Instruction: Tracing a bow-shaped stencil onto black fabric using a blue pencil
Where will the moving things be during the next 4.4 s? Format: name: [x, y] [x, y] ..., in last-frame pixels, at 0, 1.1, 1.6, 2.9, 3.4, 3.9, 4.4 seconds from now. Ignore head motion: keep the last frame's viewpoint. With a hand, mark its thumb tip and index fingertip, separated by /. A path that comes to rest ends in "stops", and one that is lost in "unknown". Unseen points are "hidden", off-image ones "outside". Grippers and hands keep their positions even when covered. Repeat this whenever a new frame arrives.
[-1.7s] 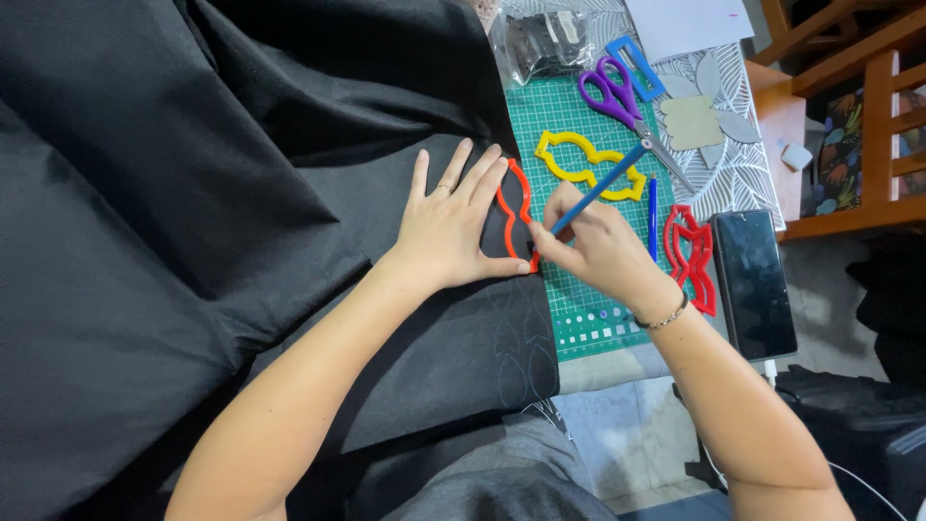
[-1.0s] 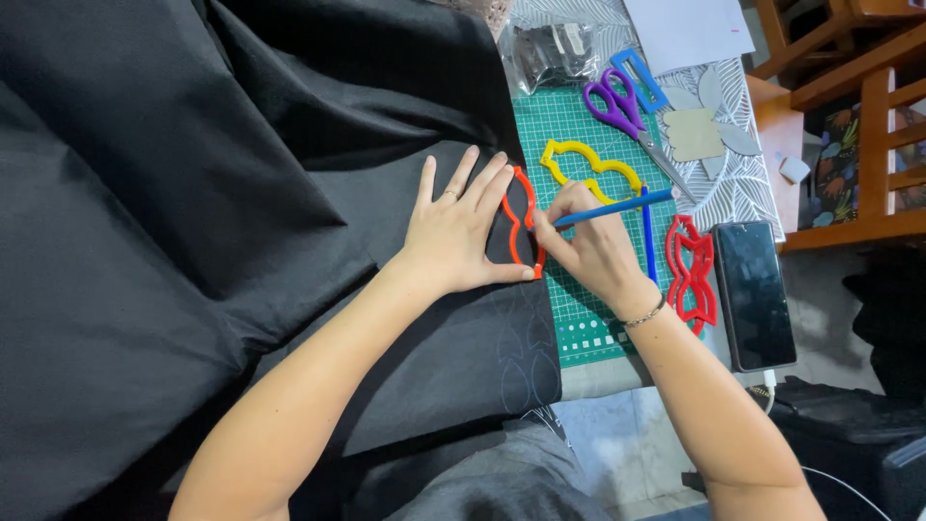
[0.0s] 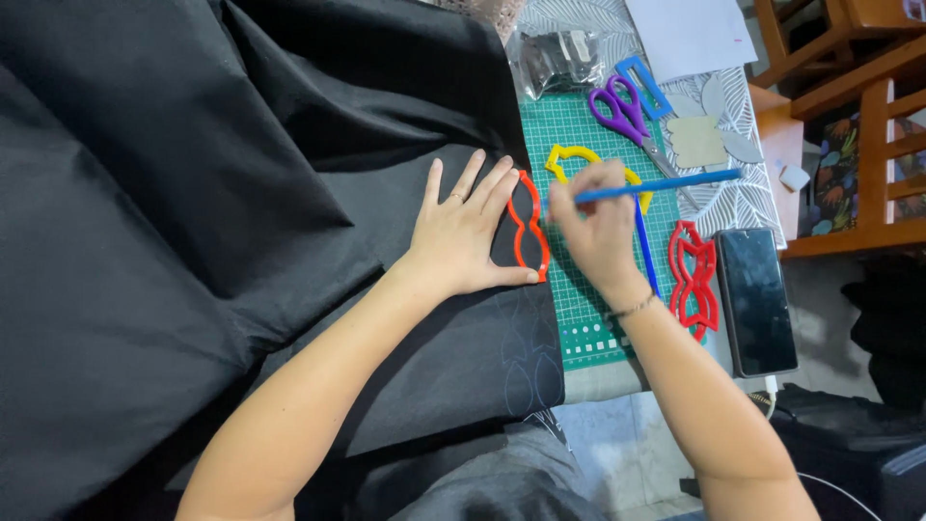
orange bow-shaped stencil: [528, 226] [528, 226] [529, 226] [529, 227] [529, 228] [485, 238] [486, 236]
blue pencil: [651, 187] [596, 190] [603, 199] [598, 176] [671, 213] [703, 291] [580, 306]
left hand: [539, 280]/[514, 175] [539, 282]/[514, 176] [538, 281]/[515, 175] [539, 281]/[514, 176] [535, 282]/[514, 175] [489, 299]/[470, 186] [492, 296]/[473, 184]
right hand: [550, 184]/[570, 189] [531, 175]/[550, 180] [537, 205]/[558, 207] [537, 179]/[557, 183] [578, 185]/[598, 187] [630, 230]/[634, 223] [534, 300]/[542, 248]

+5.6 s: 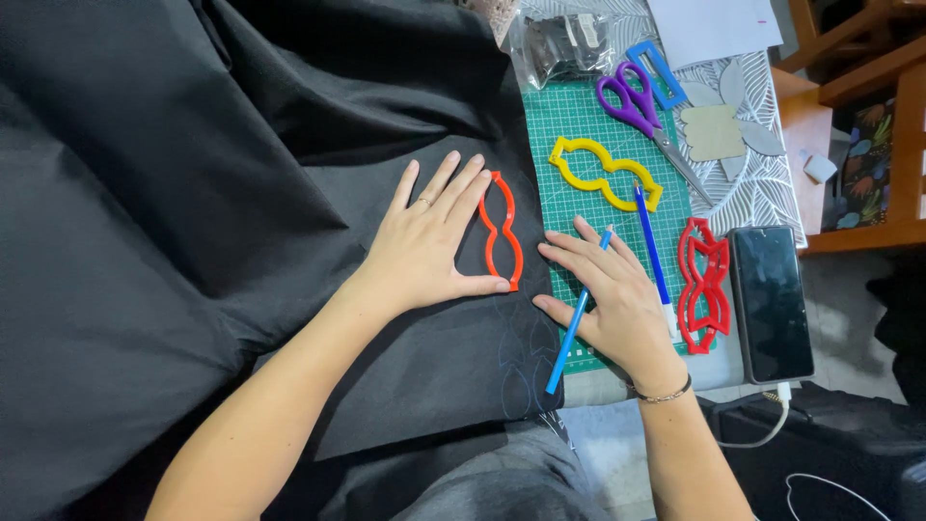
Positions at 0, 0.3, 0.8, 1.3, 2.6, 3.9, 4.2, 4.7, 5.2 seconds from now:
blue pencil: [580, 310] [580, 310] [635, 177] [585, 158] [581, 193] [573, 159] [565, 172] [562, 182] [582, 208]
right hand: [531, 304]/[538, 246] [531, 304]/[538, 247] [575, 166]/[576, 150] [516, 156]/[536, 161] [509, 201]/[528, 205] [502, 167]/[519, 170] [499, 168]/[518, 171] [499, 173]/[520, 179] [514, 204]/[533, 213]

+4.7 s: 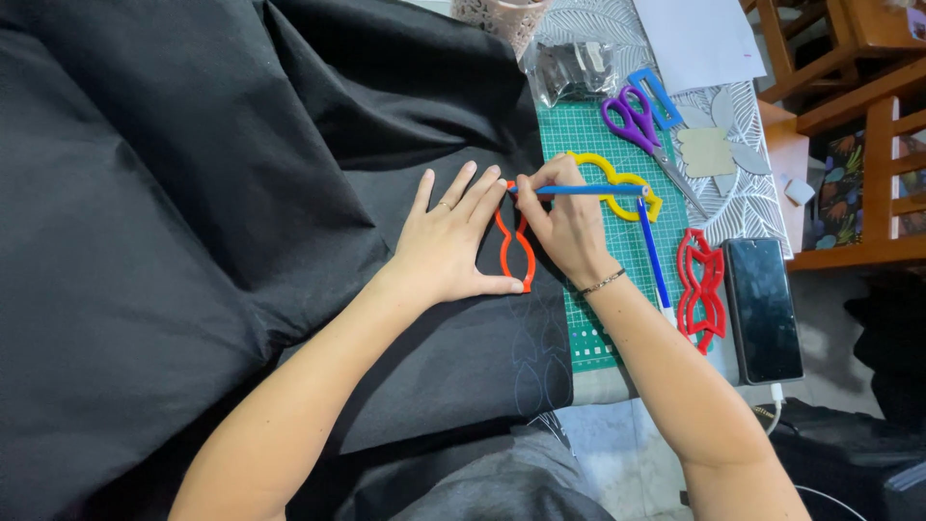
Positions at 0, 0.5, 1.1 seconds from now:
blue pencil: [577, 190] [596, 214] [597, 223]
right hand: [519, 180]/[538, 186] [532, 210]/[549, 218] [529, 221]/[550, 228]

